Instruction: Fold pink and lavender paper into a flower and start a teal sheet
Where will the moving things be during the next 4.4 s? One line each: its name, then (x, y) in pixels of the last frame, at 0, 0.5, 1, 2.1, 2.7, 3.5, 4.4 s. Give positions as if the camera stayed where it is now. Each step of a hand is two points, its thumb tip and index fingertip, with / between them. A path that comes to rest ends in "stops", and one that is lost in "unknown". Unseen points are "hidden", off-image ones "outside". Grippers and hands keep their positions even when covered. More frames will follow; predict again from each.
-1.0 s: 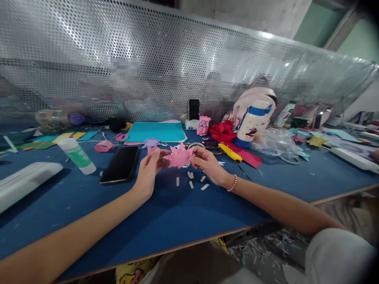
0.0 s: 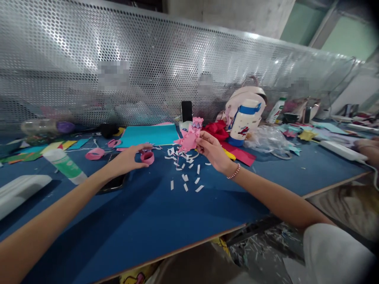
pink paper star flower: (189, 141) (188, 142) (187, 144) (183, 149) stops
pink paper ring: (147, 158) (143, 160) (140, 160) (132, 156) (129, 157) (141, 155) (143, 155)
left hand: (151, 164)/(154, 147) (150, 165)/(149, 158) (150, 163)/(144, 156) (134, 145)/(138, 149) (127, 145)/(131, 149) (141, 150)/(145, 144) (146, 152)/(150, 146)
right hand: (196, 139)/(198, 140) (194, 141)/(197, 141) (193, 143)/(197, 143) (190, 147)/(193, 147) stops

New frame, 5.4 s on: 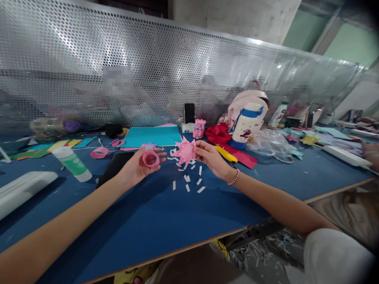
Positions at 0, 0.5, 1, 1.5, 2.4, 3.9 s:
pink paper star flower: (186, 151) (186, 151) (186, 151) (186, 152) (186, 152) (183, 159)
pink paper ring: (150, 159) (154, 161) (154, 158) (153, 157) (155, 163) (162, 168)
left hand: (148, 147)/(161, 149) (154, 152)/(161, 149) (153, 150)/(161, 147) (153, 152)/(158, 146) (155, 152)/(164, 150) (163, 160)/(169, 154)

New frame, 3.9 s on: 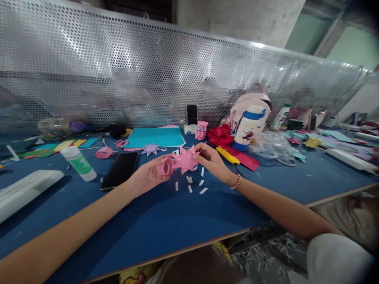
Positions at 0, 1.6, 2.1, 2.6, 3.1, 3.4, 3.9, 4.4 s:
pink paper star flower: (187, 159) (177, 175) (189, 153) (194, 145) (197, 146) (197, 145) (188, 147) (189, 149)
pink paper ring: (165, 168) hidden (178, 179) (190, 185) (178, 172) (176, 160) (167, 163) (163, 170)
left hand: (166, 161)/(172, 155) (173, 166)/(178, 163) (176, 161)/(181, 160) (186, 195)/(192, 186) (184, 167)/(182, 163) (177, 157)/(180, 152) (176, 168)/(173, 160) (174, 175)/(171, 169)
right hand: (193, 155)/(194, 155) (185, 168)/(186, 166) (195, 149)/(196, 149) (199, 142)/(202, 145) (203, 143)/(204, 145) (203, 140)/(204, 142) (192, 142)/(193, 145) (193, 144)/(194, 146)

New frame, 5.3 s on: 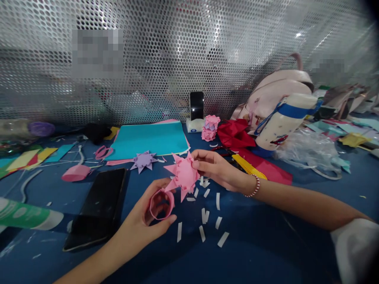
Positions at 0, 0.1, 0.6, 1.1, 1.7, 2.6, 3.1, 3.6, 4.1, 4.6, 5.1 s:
pink paper star flower: (185, 174) (185, 174) (188, 167) (179, 185) (160, 209) (161, 205) (162, 220) (171, 216) (176, 194) (147, 196) (142, 189)
pink paper ring: (160, 206) (159, 203) (159, 201) (158, 204) (155, 203) (152, 203) (150, 204) (152, 214) (154, 223) stops
left hand: (176, 212)/(170, 184) (176, 209)/(169, 183) (177, 207)/(171, 193) (174, 210)/(166, 189) (171, 207)/(169, 198) (169, 207)/(169, 196) (165, 208)/(165, 192) (179, 235)/(179, 202) (159, 242)/(160, 193) (159, 197)/(148, 198) (150, 189)/(142, 191)
right hand: (191, 166)/(191, 164) (191, 166)/(192, 164) (194, 161)/(196, 160) (186, 175)/(187, 172) (168, 202)/(165, 194) (173, 203)/(156, 182) (178, 207)/(159, 196) (182, 206)/(177, 195) (185, 188)/(182, 177) (165, 203)/(153, 182) (177, 194)/(154, 183)

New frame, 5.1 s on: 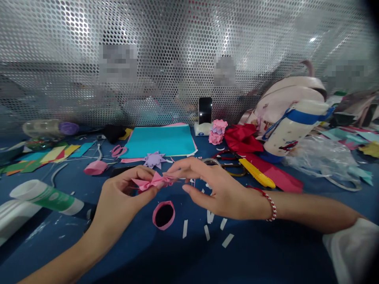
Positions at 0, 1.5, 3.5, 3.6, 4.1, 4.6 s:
pink paper star flower: (155, 182) (162, 205) (164, 214) (164, 214) (167, 219) (166, 221)
left hand: (162, 184)/(154, 185) (149, 200)/(154, 188) (144, 208)/(150, 201) (141, 209)/(152, 200) (153, 241)/(169, 198) (154, 228)/(158, 181)
right hand: (186, 188)/(167, 176) (173, 190)/(173, 187) (177, 198)/(173, 197) (176, 199)/(172, 198) (179, 202)/(174, 199) (180, 206)/(177, 206)

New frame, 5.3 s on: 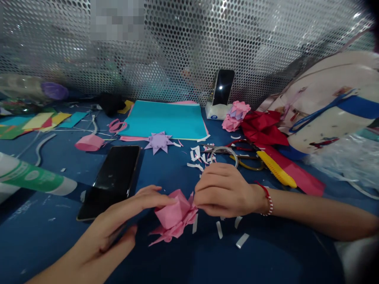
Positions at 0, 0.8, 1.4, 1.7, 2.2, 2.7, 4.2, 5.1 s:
pink paper star flower: (177, 224) (180, 231) (183, 232) (177, 221) (179, 220) (179, 222) (181, 211) (190, 208)
pink paper ring: (172, 211) (172, 221) (174, 223) (169, 224) (174, 216) (176, 216) (181, 198) (187, 198)
left hand: (139, 220)/(159, 201) (169, 226)/(167, 236) (163, 234)/(175, 249) (156, 257)/(173, 251) (166, 222)/(175, 207) (167, 226)/(182, 210) (185, 213)/(190, 208) (196, 209)/(189, 209)
right hand: (198, 205)/(194, 205) (195, 226)/(195, 221) (196, 234)/(194, 224) (203, 238)/(198, 230) (201, 231)/(199, 224) (199, 232)/(197, 223) (194, 211)/(190, 208) (197, 212)/(195, 199)

